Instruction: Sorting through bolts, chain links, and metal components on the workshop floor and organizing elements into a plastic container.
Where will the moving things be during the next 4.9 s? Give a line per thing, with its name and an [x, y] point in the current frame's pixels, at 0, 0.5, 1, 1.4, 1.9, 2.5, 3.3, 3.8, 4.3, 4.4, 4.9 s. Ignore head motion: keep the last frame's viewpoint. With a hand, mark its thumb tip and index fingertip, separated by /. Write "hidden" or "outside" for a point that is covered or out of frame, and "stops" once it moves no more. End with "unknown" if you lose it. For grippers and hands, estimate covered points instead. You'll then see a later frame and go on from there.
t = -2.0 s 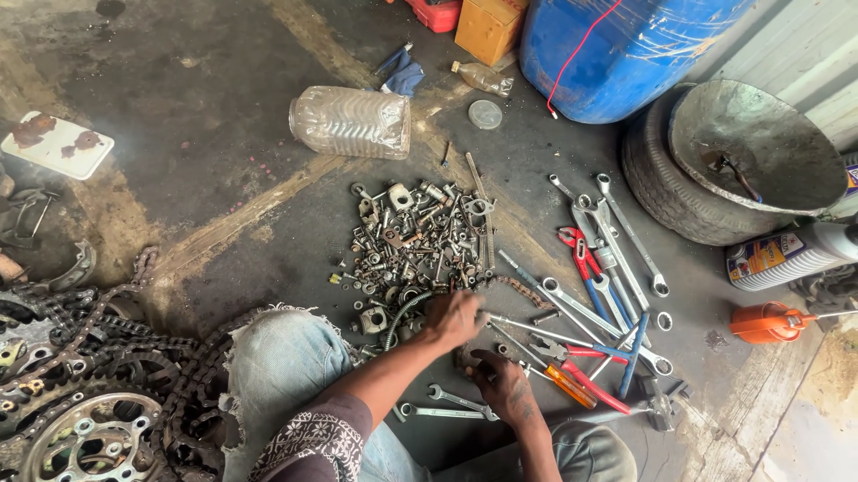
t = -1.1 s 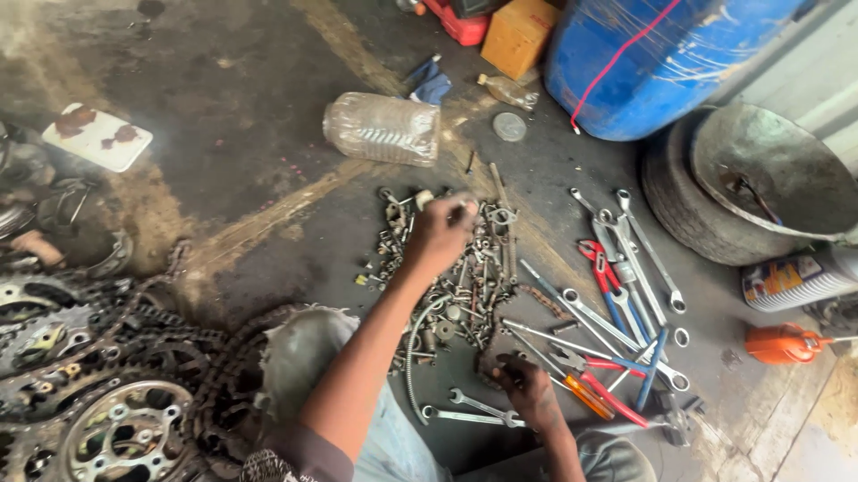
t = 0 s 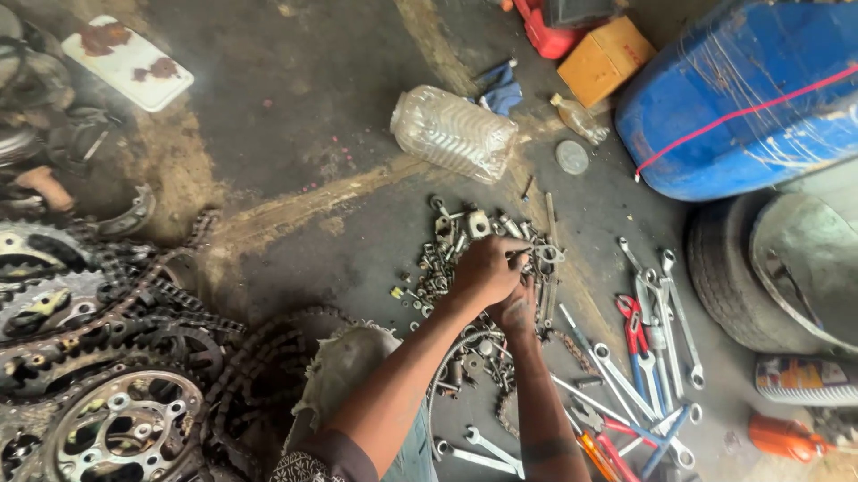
short silver combination wrench: [495, 450] [495, 450] [495, 450] [495, 450] [495, 450] [495, 450] [495, 450] [535, 436] [577, 421] [584, 425] [540, 426]
small dark bolt: [517, 254] [522, 270] [526, 294] [529, 311] [588, 376] [580, 402] [554, 368] [563, 374] stops
left hand: [528, 257]/[530, 245] [520, 282]/[524, 266] [513, 281]/[520, 271] [527, 315]/[533, 306] [588, 387]/[597, 365] [585, 413]/[583, 395] [559, 373]/[558, 357] [576, 385]/[571, 369] [569, 386]/[567, 372] [567, 386]/[566, 374] [565, 381]/[562, 367]
right hand: [483, 295]/[489, 269] [480, 302]/[502, 271] [502, 314]/[516, 304] [526, 317]/[530, 317] [609, 394]/[603, 377] [590, 417]/[588, 397] [507, 423]/[505, 411] [501, 420]/[502, 412] [589, 408]/[582, 397] [590, 407]/[582, 396] [606, 438]/[622, 417]

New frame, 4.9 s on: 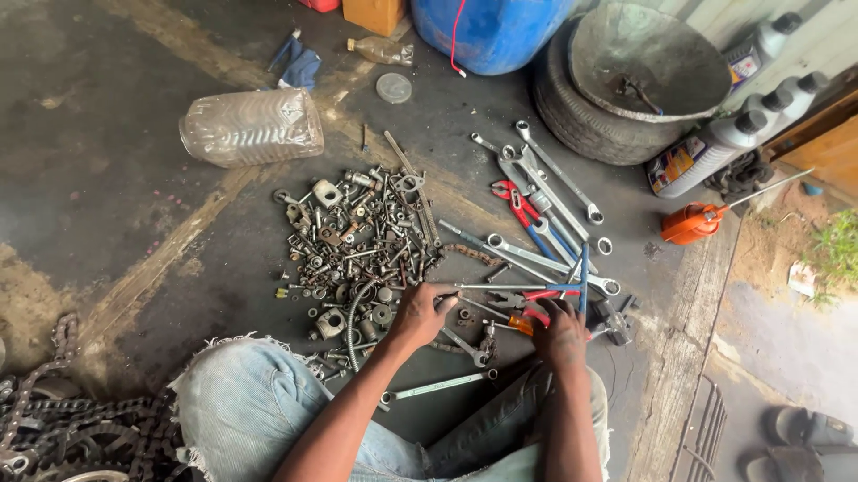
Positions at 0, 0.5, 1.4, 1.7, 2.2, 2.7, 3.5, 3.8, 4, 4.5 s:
red-handled combination pliers: [536, 303] [544, 313] [520, 311] [524, 319] [458, 335] [448, 334] stops
small dark bolt: [449, 296] [432, 282] [422, 278] [420, 276] [414, 274] [395, 259] [398, 263] stops
left hand: [454, 298]/[451, 288] [446, 279]/[445, 274] [433, 278]/[427, 268] [432, 274]/[435, 270] [433, 267]/[434, 264] [412, 256]/[408, 252] [415, 257]/[405, 259] [417, 259]/[411, 260] stops
right hand: [532, 324]/[538, 299] [526, 314]/[529, 293] [515, 313]/[515, 299] [529, 301]/[518, 304] [455, 340]/[444, 328] [439, 343]/[436, 325] [441, 348]/[434, 333] [441, 348]/[431, 338] [444, 348]/[435, 337] [452, 340]/[436, 341]

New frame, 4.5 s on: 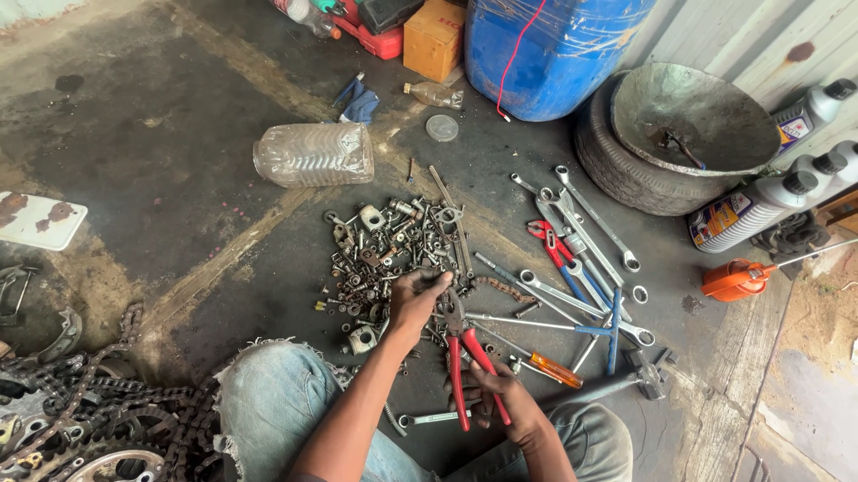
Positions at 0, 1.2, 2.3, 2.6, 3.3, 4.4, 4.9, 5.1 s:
clear ribbed plastic jar: [314, 155] [314, 155] [314, 155] [314, 155] [314, 155] [314, 155] [329, 158] [340, 154]
red-handled combination pliers: [466, 353] [473, 348] [542, 334] [536, 334] [529, 374] hidden hidden hidden
left hand: [448, 279]/[445, 279] [454, 275]/[458, 282] [463, 350]/[450, 329] [496, 340]/[490, 319] [549, 337]/[537, 334] [312, 175]/[286, 187] [291, 154]/[286, 162] [311, 155]/[305, 161]
right hand: [474, 361]/[459, 362] [479, 365]/[465, 365] [499, 373]/[508, 351] [506, 367]/[510, 362] [533, 352]/[539, 341] unknown

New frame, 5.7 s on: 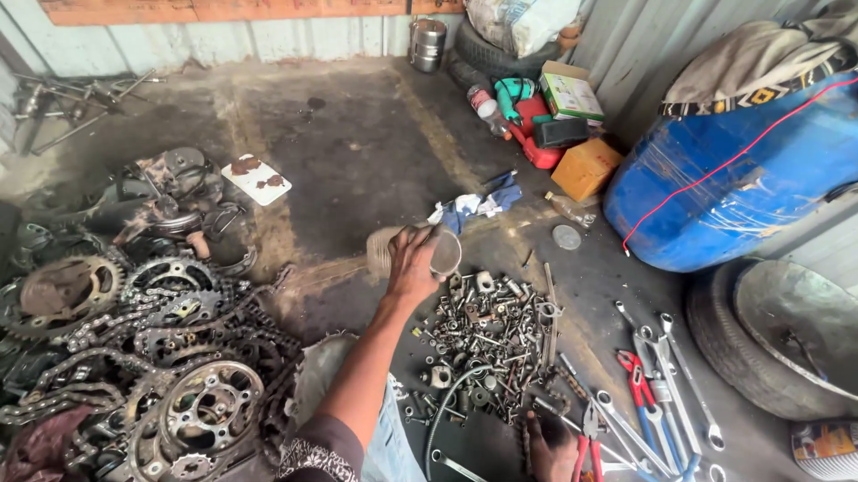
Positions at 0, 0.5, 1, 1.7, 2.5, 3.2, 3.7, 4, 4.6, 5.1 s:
handful of metal bolts: hidden hidden hidden [487, 299] [487, 314] [471, 287] [459, 267] [492, 319] [487, 322] [483, 324]
left hand: [443, 277]/[440, 227] [435, 302]/[443, 239] [432, 295]/[447, 234] [433, 297]/[452, 238] [443, 301]/[460, 243] [439, 301]/[460, 241] [453, 303]/[460, 237] [450, 295]/[462, 237] stops
right hand: [531, 417]/[538, 420] [496, 384]/[504, 378] [464, 333]/[474, 333] [479, 296]/[489, 289] [472, 303]/[476, 298] [438, 330]/[443, 319] [459, 267]/[465, 263] [485, 310]/[484, 311] [462, 330]/[469, 335] [465, 321]/[471, 326]

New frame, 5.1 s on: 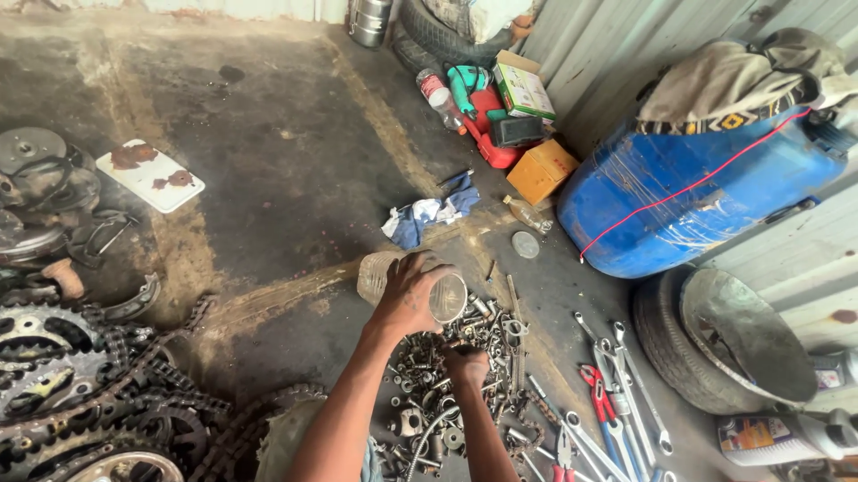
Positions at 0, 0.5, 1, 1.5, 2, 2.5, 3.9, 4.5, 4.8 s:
handful of metal bolts: [464, 349] [467, 307] [481, 332] [491, 348] [475, 324] [472, 358] hidden [481, 349] [477, 361]
left hand: [436, 331]/[453, 269] [437, 329]/[450, 265] [440, 328]/[451, 264] [441, 332]/[454, 265] [441, 327]/[457, 268] [442, 332]/[459, 268] [445, 333]/[467, 277] stops
right hand: [445, 347]/[450, 351] [465, 303]/[469, 295] [484, 353]/[481, 333] [484, 356]/[480, 345] [464, 322]/[475, 306] [464, 353]/[462, 348] [440, 367]/[444, 366] [473, 340]/[477, 335] [467, 355]/[471, 341]

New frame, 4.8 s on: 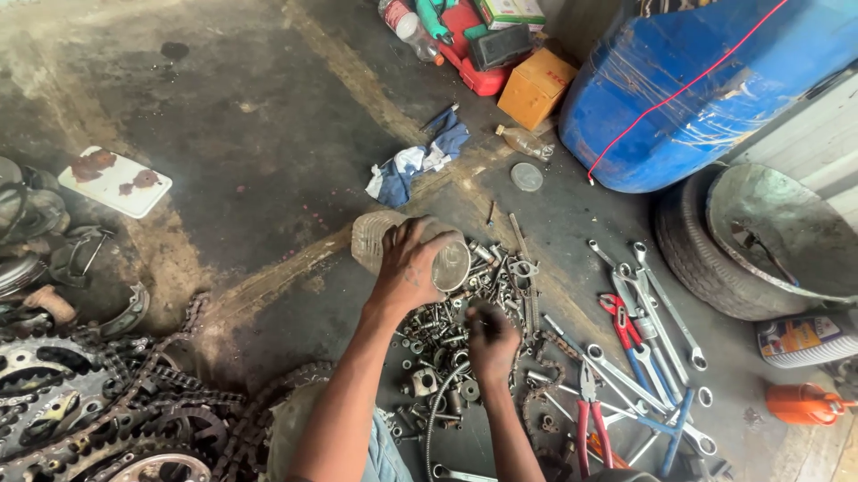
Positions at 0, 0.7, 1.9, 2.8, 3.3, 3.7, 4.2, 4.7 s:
clear ribbed plastic jar: [409, 252] [408, 255] [432, 246] [590, 419] [604, 416] [582, 416] stops
handful of metal bolts: [484, 319] hidden [588, 372] [636, 400] [652, 407] [634, 404] [573, 400] [636, 408]
left hand: [442, 300]/[456, 237] [443, 305]/[456, 240] [471, 277]/[453, 221] [621, 438]/[608, 359] [630, 461]/[611, 368] [584, 407]/[580, 363] [567, 397]/[575, 385] [491, 336]/[489, 325]
right hand: [472, 314]/[475, 299] [455, 330]/[456, 323] [583, 374]/[579, 356] [655, 389]/[652, 376] [667, 396]/[661, 381] [660, 418]/[657, 400] [575, 406]/[563, 394] [625, 406]/[622, 394]

